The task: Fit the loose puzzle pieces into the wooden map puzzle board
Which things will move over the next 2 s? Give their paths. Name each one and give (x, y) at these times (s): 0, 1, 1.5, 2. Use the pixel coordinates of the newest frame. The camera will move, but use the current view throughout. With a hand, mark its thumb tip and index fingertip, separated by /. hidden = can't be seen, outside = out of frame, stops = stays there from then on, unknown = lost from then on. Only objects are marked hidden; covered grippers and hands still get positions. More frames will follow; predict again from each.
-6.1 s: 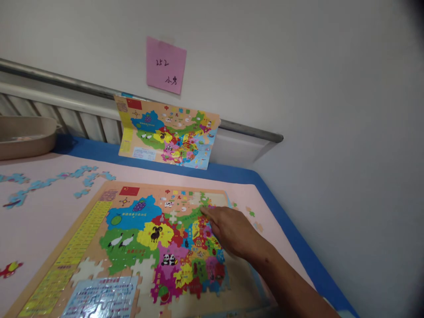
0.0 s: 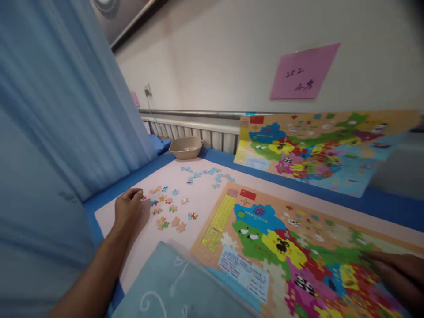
left hand: (142, 192)/(143, 192) (180, 197)/(182, 199) (171, 194)/(178, 192) (186, 201)/(182, 204)

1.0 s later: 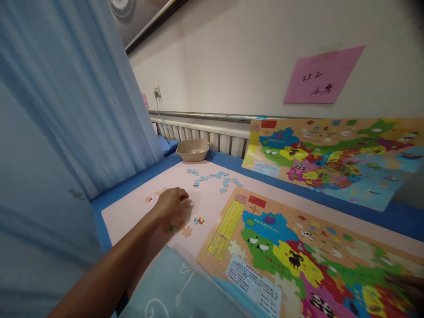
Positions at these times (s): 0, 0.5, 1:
left hand: (187, 200)/(188, 202) (178, 196)/(185, 195) (193, 205)/(189, 207)

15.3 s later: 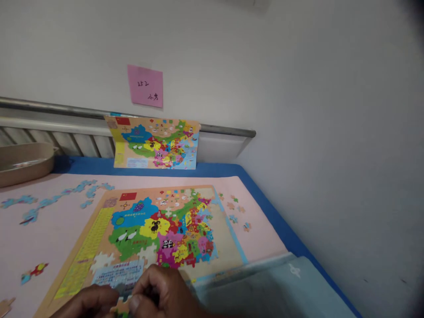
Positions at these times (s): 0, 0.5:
right hand: (134, 306)/(134, 306) (184, 236)/(183, 243)

